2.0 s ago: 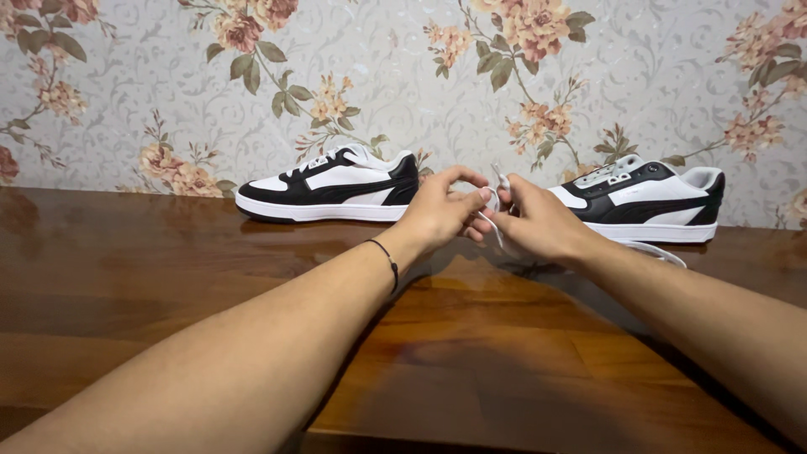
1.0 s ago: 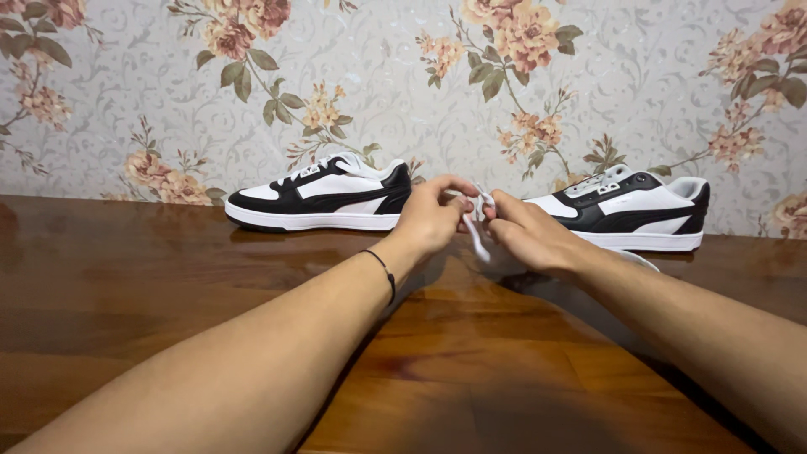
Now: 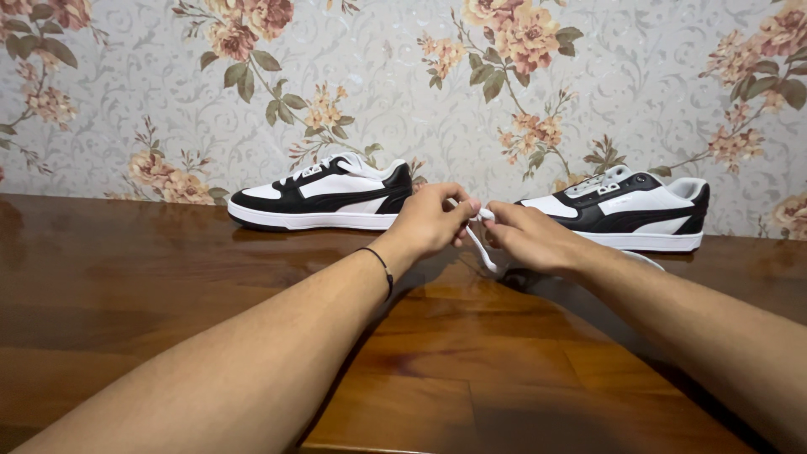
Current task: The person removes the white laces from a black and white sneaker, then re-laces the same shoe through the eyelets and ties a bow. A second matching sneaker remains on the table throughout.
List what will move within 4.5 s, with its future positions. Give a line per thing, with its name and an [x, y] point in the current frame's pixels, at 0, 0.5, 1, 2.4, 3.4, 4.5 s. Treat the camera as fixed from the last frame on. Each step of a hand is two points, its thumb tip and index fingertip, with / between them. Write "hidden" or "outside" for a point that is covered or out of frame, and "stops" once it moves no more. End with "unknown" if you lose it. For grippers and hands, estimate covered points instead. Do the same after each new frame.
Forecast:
white shoelace: [480, 224] [479, 229] [478, 213] [550, 249] [530, 191] [509, 200]
left hand: [476, 204]/[470, 215] [478, 200]/[475, 217] [449, 167]/[448, 186] [508, 270]/[495, 260] [504, 212]/[506, 211] [471, 137]/[475, 116]
right hand: [491, 225]/[485, 225] [481, 226]/[472, 222] [485, 250]/[497, 249] [588, 255]/[608, 265] [504, 194]/[481, 206] [508, 216]/[502, 222]

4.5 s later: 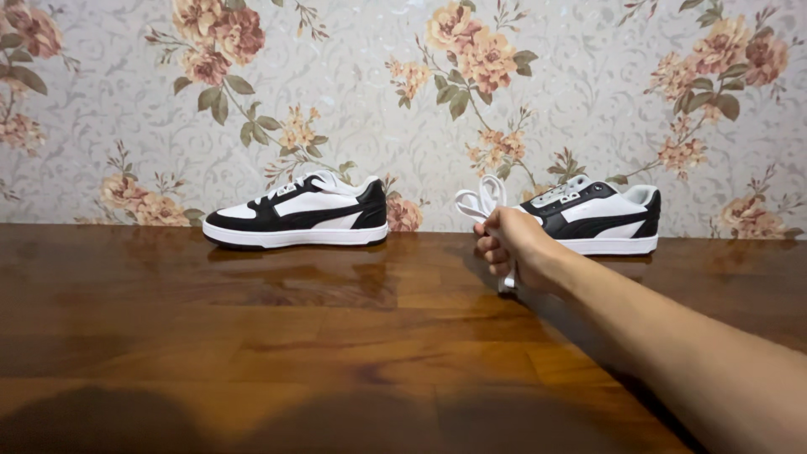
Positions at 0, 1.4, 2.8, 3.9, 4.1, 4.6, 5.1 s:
white shoelace: [487, 208] [666, 227] [639, 235] [595, 239] stops
left hand: [447, 149]/[450, 129] [605, 236]/[605, 238] [565, 250]/[566, 254] [539, 188]/[534, 198] [508, 173]/[509, 188] [535, 221]/[555, 227] [406, 137]/[407, 128]
right hand: [486, 224]/[481, 229] [626, 241]/[610, 241] [637, 257]/[636, 246] [664, 217]/[659, 216] [687, 199]/[677, 209] [671, 216]/[648, 222] [558, 193]/[551, 192]

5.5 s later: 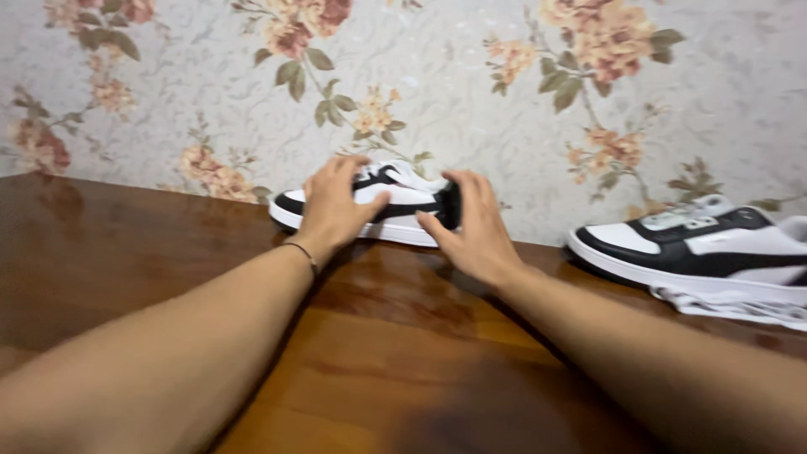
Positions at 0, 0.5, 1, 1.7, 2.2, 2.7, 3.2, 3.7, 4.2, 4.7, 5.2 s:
black and white sneaker: [376, 206] [338, 223] [416, 265] [470, 285] [470, 290] [468, 285] [467, 282] [467, 282] [467, 282] [466, 287] [467, 295]
white shoelace: [371, 170] [371, 170] [450, 198] [478, 223] [477, 227] [471, 228] [467, 225] [470, 227] [468, 225] [467, 233] [470, 242]
left hand: [385, 200]/[362, 164] [361, 234]/[324, 192] [456, 215]/[430, 202] [461, 183]/[447, 181] [440, 195]/[445, 193] [430, 202]/[443, 196] [423, 186]/[421, 196] [300, 159]/[323, 180] [372, 184]/[363, 181] [438, 200]/[440, 193] [451, 206]/[447, 206]
right hand: [424, 219]/[450, 172] [415, 232]/[434, 203] [471, 194]/[462, 193] [511, 214]/[493, 206] [531, 188]/[519, 185] [591, 143]/[577, 147] [569, 162]/[549, 176] [587, 149]/[585, 139] [558, 186]/[542, 187] [491, 218]/[482, 210] [503, 212]/[480, 206]

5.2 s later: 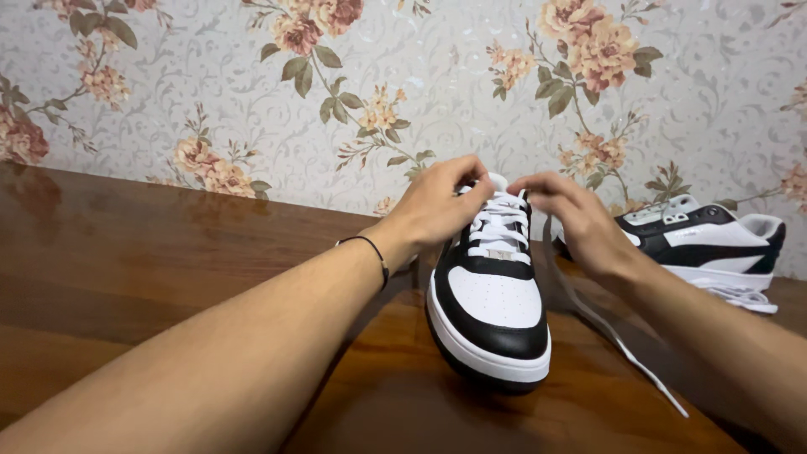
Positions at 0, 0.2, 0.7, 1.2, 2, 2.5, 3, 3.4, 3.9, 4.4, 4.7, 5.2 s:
black and white sneaker: [492, 277] [494, 286] [503, 300] [496, 304] [495, 303] [503, 306] [495, 291] [500, 312] [507, 304] [513, 298] [517, 297] [518, 304]
white shoelace: [502, 224] [512, 230] [509, 234] [505, 237] [508, 238] [480, 190] [512, 237] [505, 209] [517, 237] [521, 234] [523, 233] [526, 240]
left hand: [490, 184]/[485, 185] [508, 183]/[499, 192] [499, 177]/[501, 194] [490, 177]/[486, 201] [498, 181]/[496, 204] [644, 242]/[691, 211] outside [725, 259]/[742, 250] [488, 173]/[487, 205] [504, 175]/[500, 196] [493, 166]/[503, 192] [532, 199]/[522, 204]
right hand: [541, 197]/[516, 189] [533, 186]/[529, 194] [526, 189]/[521, 205] [529, 193]/[526, 212] [532, 195]/[530, 215] [572, 165]/[560, 154] [533, 190]/[527, 210] [539, 188]/[529, 206] [546, 183]/[527, 208] [536, 186]/[527, 202] [543, 182]/[527, 203] [579, 165]/[546, 193]

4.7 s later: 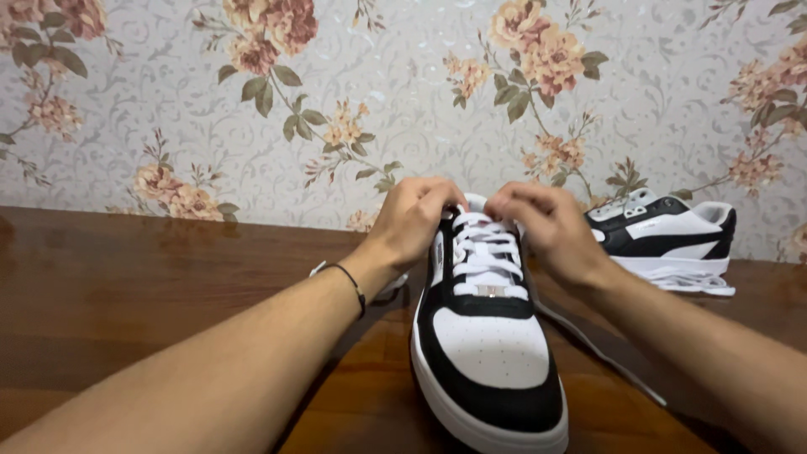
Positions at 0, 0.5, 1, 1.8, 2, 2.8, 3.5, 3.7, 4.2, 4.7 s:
black and white sneaker: [487, 315] [488, 322] [484, 315] [495, 316] [493, 312] [478, 310] [485, 308] [485, 307] [480, 308] [469, 312]
left hand: [451, 188]/[465, 212] [492, 218]/[484, 223] [492, 211]/[481, 218] [495, 208]/[488, 213] [492, 206]/[485, 208] [494, 201]/[485, 216] [494, 202]/[483, 210] [494, 202]/[482, 209] [492, 205]/[482, 212] [484, 204]/[478, 212]
right hand: [501, 201]/[488, 222] [534, 182]/[506, 209] [519, 196]/[500, 210] [518, 203]/[503, 209] [517, 198]/[502, 204] [516, 197]/[500, 206] [514, 193]/[499, 204] [515, 197]/[497, 205] [514, 198]/[498, 204] [518, 196]/[500, 212]

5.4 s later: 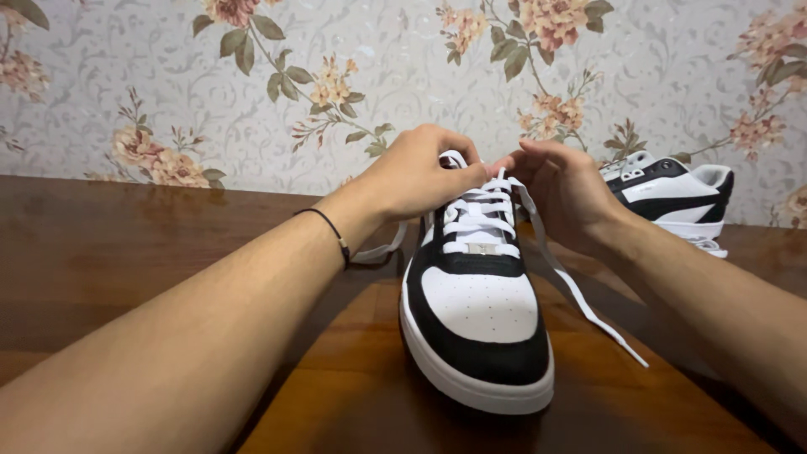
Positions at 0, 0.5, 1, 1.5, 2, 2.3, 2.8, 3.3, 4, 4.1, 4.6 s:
left hand: [497, 173]/[470, 187] [492, 170]/[470, 183] [489, 171]/[471, 183] [491, 170]/[471, 181] [477, 163]/[466, 172] [461, 141]/[462, 159] [476, 165]/[465, 175] [468, 155]/[459, 155] [476, 169]/[461, 168] [473, 163]/[457, 162] [493, 177]/[471, 178]

